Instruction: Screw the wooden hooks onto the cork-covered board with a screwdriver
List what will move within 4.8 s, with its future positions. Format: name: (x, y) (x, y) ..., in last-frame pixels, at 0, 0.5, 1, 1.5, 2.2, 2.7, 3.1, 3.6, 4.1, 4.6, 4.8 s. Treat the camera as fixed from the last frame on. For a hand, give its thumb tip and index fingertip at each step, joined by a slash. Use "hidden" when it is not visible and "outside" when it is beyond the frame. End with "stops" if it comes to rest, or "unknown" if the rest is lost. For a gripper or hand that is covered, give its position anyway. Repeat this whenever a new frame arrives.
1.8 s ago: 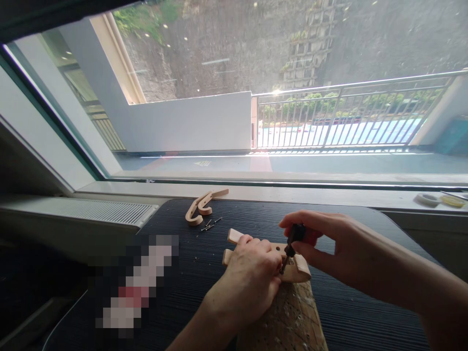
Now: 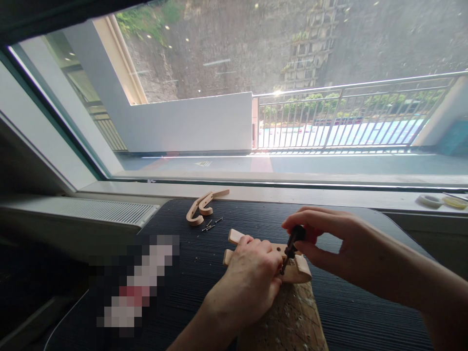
small dark metal screw: (284, 267) (283, 267) (284, 267) (285, 267) (289, 275) (286, 280) (283, 271) (282, 265) (282, 268) stops
left hand: (280, 277)/(280, 277) (280, 276)/(279, 277) (280, 276)/(279, 277) (281, 279)/(284, 276) (244, 266)/(245, 239) (276, 288)/(278, 280) (281, 282)/(281, 274) (278, 279)/(280, 270) stops
right hand: (296, 245)/(283, 235) (289, 244)/(277, 233) (288, 241)/(282, 230) (293, 237)/(283, 231) (300, 240)/(285, 222) (298, 247)/(281, 228) (297, 246)/(284, 231) (290, 240)/(280, 241) (294, 242)/(287, 246) (299, 243)/(286, 246) (294, 239)/(284, 243)

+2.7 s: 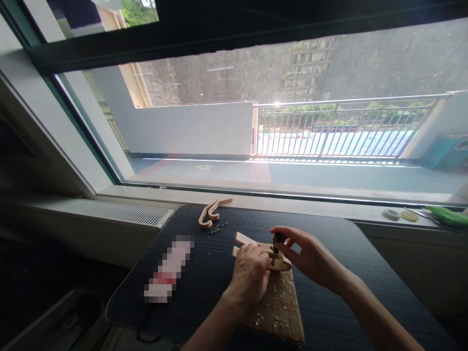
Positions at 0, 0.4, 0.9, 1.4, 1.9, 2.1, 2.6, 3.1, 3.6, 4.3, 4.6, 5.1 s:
right hand: (280, 244)/(271, 233) (280, 243)/(273, 235) (276, 240)/(270, 240) (278, 241)/(274, 244) (280, 242)/(274, 244) (278, 240)/(273, 242) (280, 246)/(274, 242) (283, 250)/(273, 248) (276, 244)/(272, 240) (274, 242)/(274, 245) (273, 243)/(273, 246) (267, 244)/(268, 248)

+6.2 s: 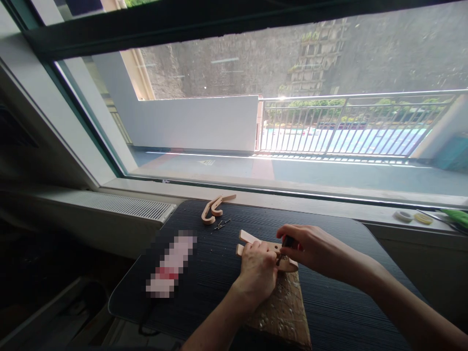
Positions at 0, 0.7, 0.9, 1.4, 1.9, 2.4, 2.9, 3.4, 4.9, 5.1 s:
right hand: (284, 248)/(280, 244) (285, 243)/(276, 237) (286, 240)/(276, 236) (290, 241)/(278, 235) (285, 244)/(275, 236) (283, 241)/(280, 240) (289, 244)/(277, 239) stops

